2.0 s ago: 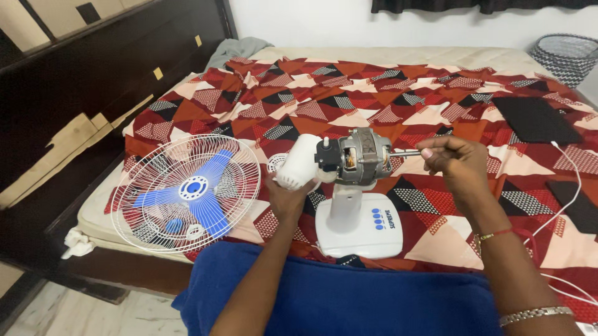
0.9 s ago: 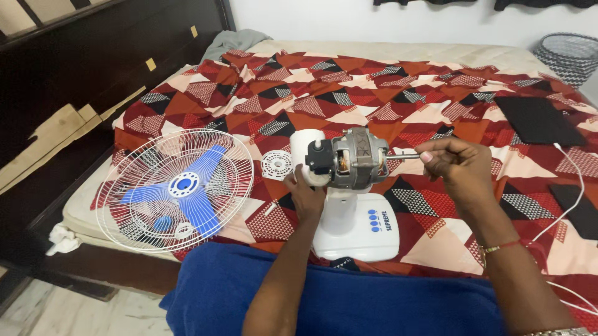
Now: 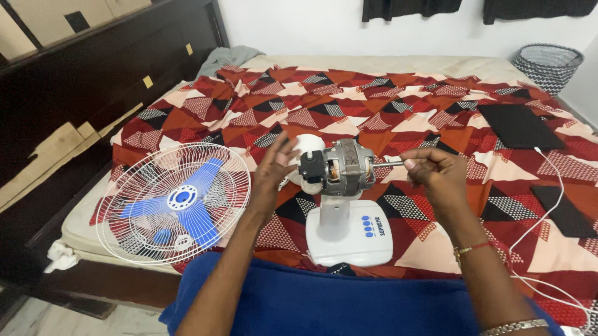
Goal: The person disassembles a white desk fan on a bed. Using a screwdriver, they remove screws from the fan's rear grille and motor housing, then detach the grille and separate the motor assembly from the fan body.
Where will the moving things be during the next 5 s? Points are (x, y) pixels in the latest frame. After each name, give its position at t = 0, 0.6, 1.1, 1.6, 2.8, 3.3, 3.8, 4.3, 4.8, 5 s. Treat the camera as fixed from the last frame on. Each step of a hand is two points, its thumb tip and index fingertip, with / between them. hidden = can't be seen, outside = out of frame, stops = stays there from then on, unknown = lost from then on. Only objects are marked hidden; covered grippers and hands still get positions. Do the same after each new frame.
white fan body with motor: (336, 209) (337, 207) (336, 203) (357, 198) (404, 213) (398, 216) (397, 217) (395, 215) (390, 212) (388, 210)
left hand: (291, 162)/(284, 131) (336, 188)/(326, 145) (334, 189)/(322, 145) (354, 183)/(326, 129) (308, 233)/(315, 236) (302, 237)/(310, 242) (302, 236)/(307, 242) (303, 237)/(304, 239) (302, 236)/(288, 227) (305, 233)/(290, 218)
right hand: (406, 161)/(404, 155) (357, 209)/(376, 182) (315, 197)/(342, 183) (332, 184)/(362, 170) (370, 233)/(363, 215) (367, 239)/(357, 218) (367, 240)/(353, 217) (369, 238)/(349, 211) (362, 232)/(361, 206) (359, 223)/(363, 208)

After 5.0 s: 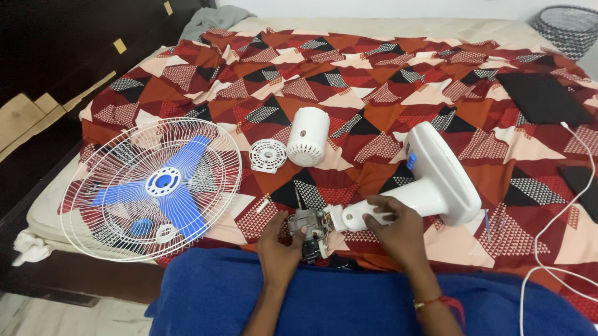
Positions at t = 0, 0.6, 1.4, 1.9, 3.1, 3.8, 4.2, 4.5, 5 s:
white fan body with motor: (400, 203) (398, 208) (409, 201) (417, 191) (392, 189) (391, 191) (393, 195) (392, 193) (398, 193)
left hand: (303, 228)/(285, 211) (318, 221)/(294, 229) (324, 237)/(291, 215) (320, 232)/(296, 217) (300, 239)/(320, 214) (303, 219)/(284, 213) (317, 232)/(298, 220) (316, 228)/(285, 206) (322, 238)/(296, 206)
right hand: (366, 217)/(370, 199) (403, 206)/(435, 211) (411, 182)/(414, 191) (404, 178)/(412, 184) (393, 187)/(398, 177) (394, 200)/(426, 196) (369, 203)/(395, 204) (368, 202)/(382, 198) (375, 203)/(379, 202)

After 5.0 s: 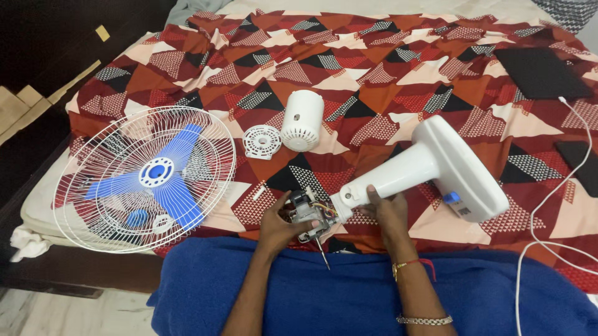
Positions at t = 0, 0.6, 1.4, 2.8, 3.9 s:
white fan body with motor: (392, 175) (386, 173) (388, 190) (386, 184) (383, 186)
left hand: (316, 223)/(290, 192) (321, 235)/(288, 189) (312, 232)/(275, 189) (340, 227)/(343, 188) (343, 227)/(337, 195)
right hand: (369, 186)/(373, 184) (347, 195)/(358, 180) (340, 211)/(350, 197) (339, 210)/(349, 197) (345, 207)/(342, 197)

